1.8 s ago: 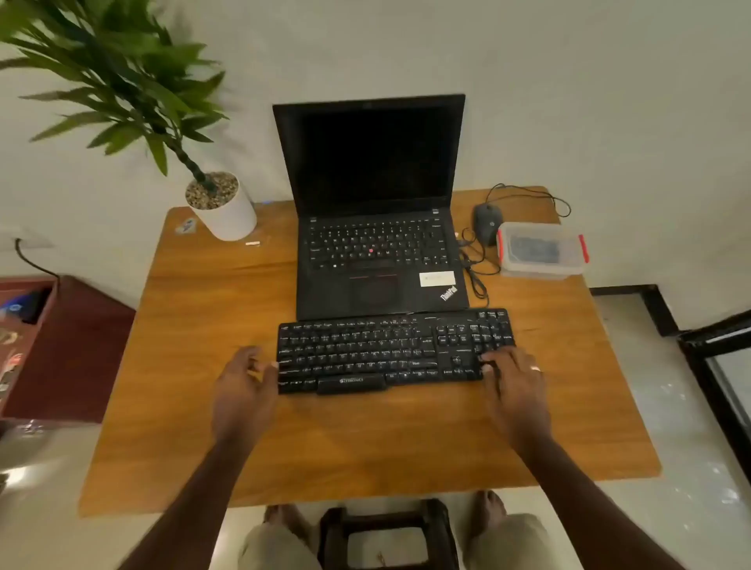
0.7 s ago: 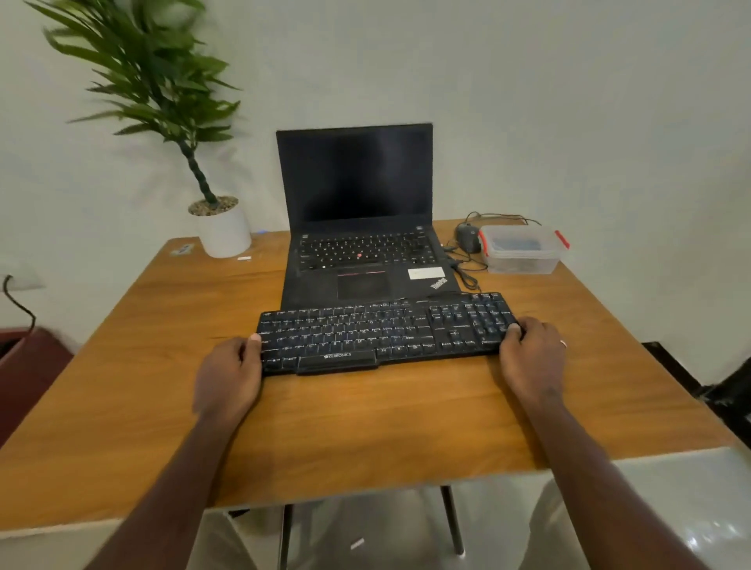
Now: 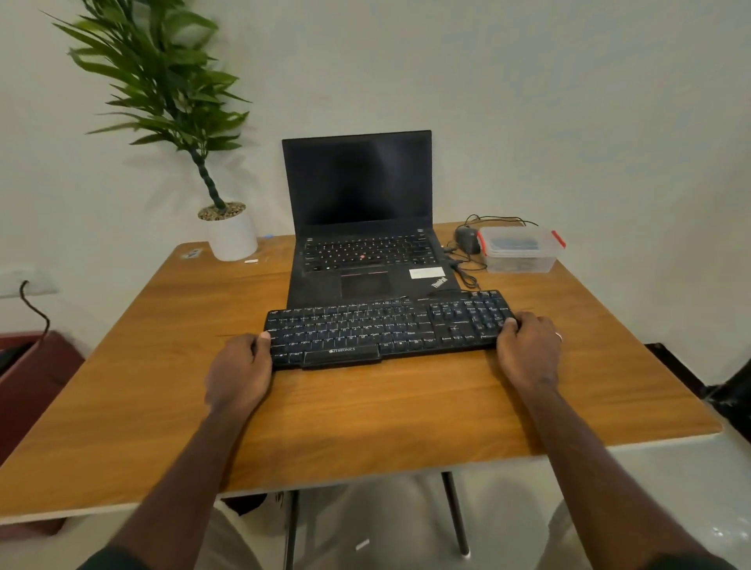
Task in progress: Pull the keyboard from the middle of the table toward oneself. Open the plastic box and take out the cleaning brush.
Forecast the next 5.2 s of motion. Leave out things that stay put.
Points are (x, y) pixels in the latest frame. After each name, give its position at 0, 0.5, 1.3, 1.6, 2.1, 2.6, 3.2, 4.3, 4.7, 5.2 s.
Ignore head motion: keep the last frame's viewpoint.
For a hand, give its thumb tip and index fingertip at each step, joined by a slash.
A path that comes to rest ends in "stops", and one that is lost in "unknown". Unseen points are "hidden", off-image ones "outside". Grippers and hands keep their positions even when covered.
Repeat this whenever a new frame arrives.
black wired keyboard: (390, 329) (387, 330) (381, 388) stops
clear plastic box with red clips: (519, 254) (519, 254) (519, 254) (519, 254) (519, 254) (519, 254) (516, 255) (543, 323) stops
clear plastic lid: (520, 240) (520, 240) (520, 240) (520, 240) (520, 240) (520, 240) (517, 242) (545, 310) (541, 310) (538, 312)
left hand: (261, 330)/(265, 349) (259, 330)/(263, 350) (218, 402)/(220, 411) (220, 400)/(221, 407) (319, 338)/(312, 327) (453, 271)/(452, 277) (478, 272)/(478, 275) (498, 289)/(505, 295) (492, 288)/(495, 304) (473, 299)/(486, 295)
right hand: (512, 317)/(515, 315) (516, 321)/(514, 318) (545, 378)/(532, 383) (545, 376)/(535, 380) (537, 354)/(534, 351) (567, 259)/(565, 262) (551, 255)/(553, 261) (609, 324)/(592, 335) (601, 322)/(605, 316) (582, 325)/(603, 316)

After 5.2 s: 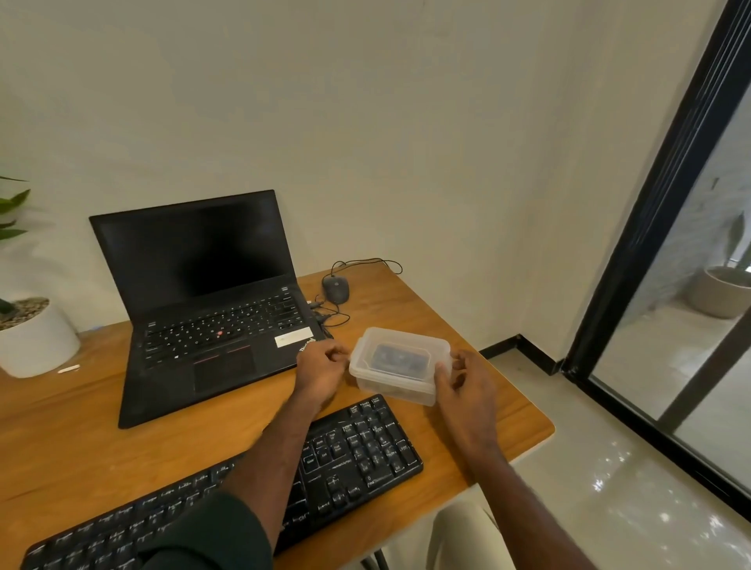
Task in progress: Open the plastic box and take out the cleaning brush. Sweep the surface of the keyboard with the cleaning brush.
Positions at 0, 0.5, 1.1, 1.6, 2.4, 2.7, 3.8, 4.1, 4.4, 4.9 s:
clear plastic lid: (400, 358) (401, 359) (404, 321) (412, 316) (392, 323) stops
black cleaning brush: (399, 362) (399, 363) (397, 365) (395, 366) (394, 367) (396, 367) (274, 415) (213, 453) (193, 450) (165, 464)
left hand: (341, 359)/(352, 352) (363, 391)/(366, 367) (376, 383)/(368, 370) (356, 356)/(355, 367) (351, 357)/(351, 370) (355, 350)/(347, 375) (146, 452)/(155, 447) (32, 541)/(65, 533) outside/(49, 545) outside
right hand: (436, 367)/(451, 351) (407, 390)/(427, 342) (434, 322)/(430, 338) (438, 304)/(435, 308) (425, 306)/(419, 303) (395, 349)/(397, 340) (266, 434)/(266, 397) (202, 466)/(205, 434) (176, 471)/(188, 438) (127, 500)/(167, 448)

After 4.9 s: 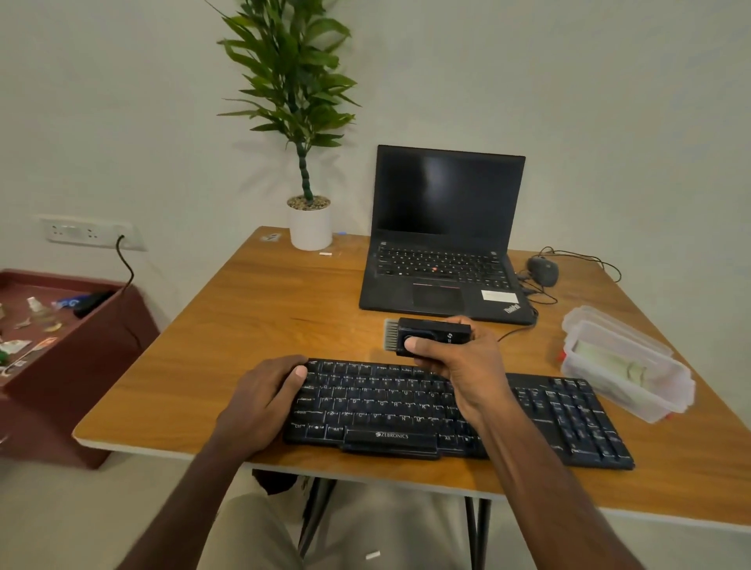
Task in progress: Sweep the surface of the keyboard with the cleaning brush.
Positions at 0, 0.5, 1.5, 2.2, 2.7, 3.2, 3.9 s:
black cleaning brush: (432, 337) (406, 346) (302, 345) (320, 343) (321, 331) (338, 332) (367, 335)
left hand: (301, 367)/(316, 361) (311, 459)/(305, 358) (319, 448)/(305, 355) stops
right hand: (408, 347)/(430, 328) (402, 361)/(427, 323) (293, 347)/(296, 322) (311, 343)/(312, 319) (313, 331)/(318, 307) (329, 333)/(333, 308) (358, 330)/(364, 309)

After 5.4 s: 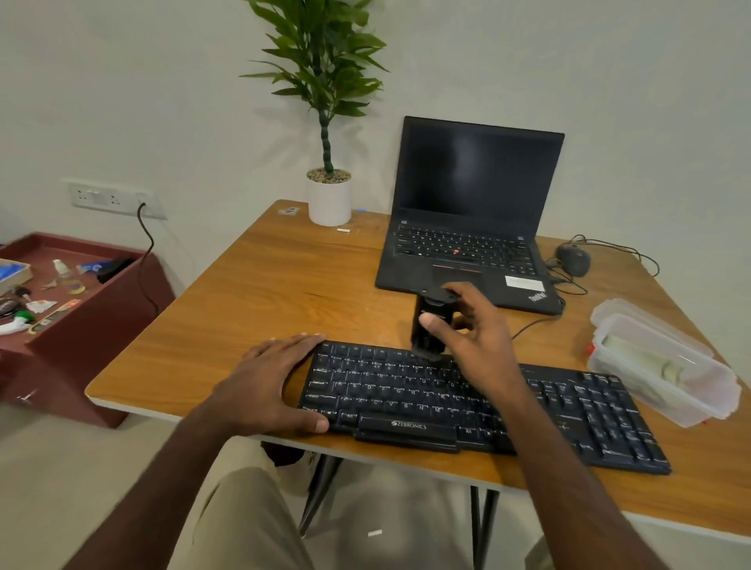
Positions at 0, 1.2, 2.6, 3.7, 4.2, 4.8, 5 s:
black cleaning brush: (433, 323) (499, 325) (491, 323) (499, 329) (511, 322) (526, 328) (519, 316)
left hand: (327, 425)/(320, 331) (442, 455)/(435, 341) (403, 420)/(368, 358) (400, 422)/(369, 356) (376, 415)/(350, 352) (495, 427)/(448, 359) (494, 426)/(445, 368)
right hand: (426, 317)/(435, 294) (489, 317)/(503, 294) (486, 316)/(494, 294) (497, 325)/(500, 300) (508, 316)/(515, 292) (519, 327)/(524, 301) (512, 314)/(519, 290)

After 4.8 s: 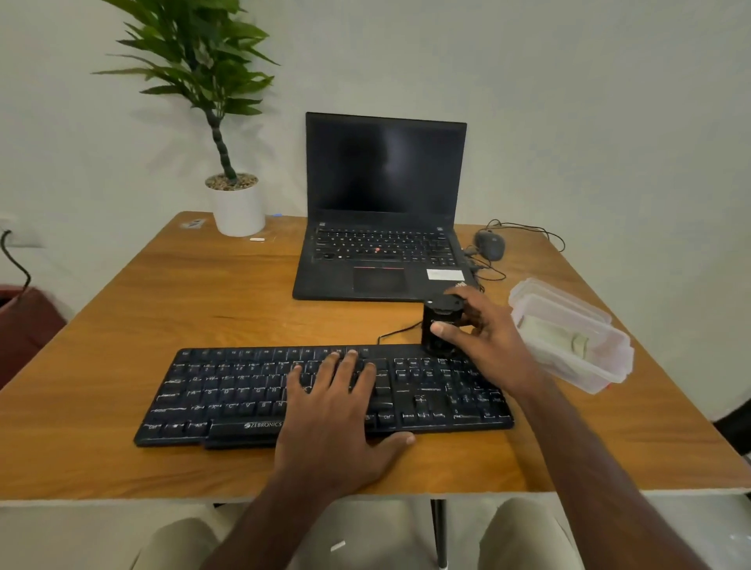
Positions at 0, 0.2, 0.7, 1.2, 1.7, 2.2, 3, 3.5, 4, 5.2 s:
black cleaning brush: (441, 324) (434, 313) (436, 321) (463, 306) (464, 313) (475, 320) (451, 317) (457, 317) (459, 308) (312, 312)
left hand: (418, 434)/(370, 367) (417, 434)/(369, 377) (416, 434)/(371, 362) (415, 431)/(372, 358) (417, 433)/(372, 357) (418, 431)/(373, 356) (416, 429)/(370, 359) (319, 437)/(282, 369) (314, 435)/(280, 378) (203, 421)/(190, 339)
right hand: (434, 325)/(437, 297) (427, 313)/(431, 287) (426, 321)/(431, 292) (454, 304)/(462, 279) (454, 310)/(465, 285) (465, 317)/(475, 289) (443, 315)/(453, 290) (447, 315)/(457, 289) (450, 308)/(463, 283) (301, 312)/(313, 283)

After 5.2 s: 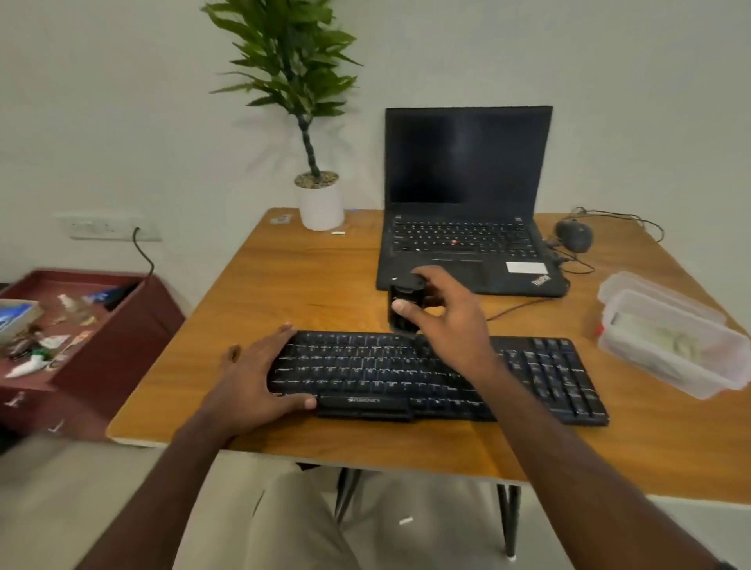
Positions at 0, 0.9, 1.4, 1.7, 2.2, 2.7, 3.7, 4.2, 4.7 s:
black cleaning brush: (407, 304) (317, 309) (310, 313) (280, 317) (290, 315) (309, 305) (393, 315) (410, 321) (388, 315)
left hand: (317, 396)/(296, 324) (301, 406)/(284, 328) (303, 405)/(285, 330) (304, 403)/(285, 333) (303, 402)/(282, 326) (303, 402)/(290, 328) (304, 402)/(290, 329) (306, 401)/(291, 329) (388, 399)/(353, 327)
right hand: (397, 304)/(407, 277) (306, 307)/(310, 282) (297, 309)/(300, 285) (270, 315)/(272, 287) (282, 314)/(287, 289) (299, 305)/(305, 281) (387, 315)/(387, 298) (400, 319)/(403, 301) (379, 314)/(382, 292)

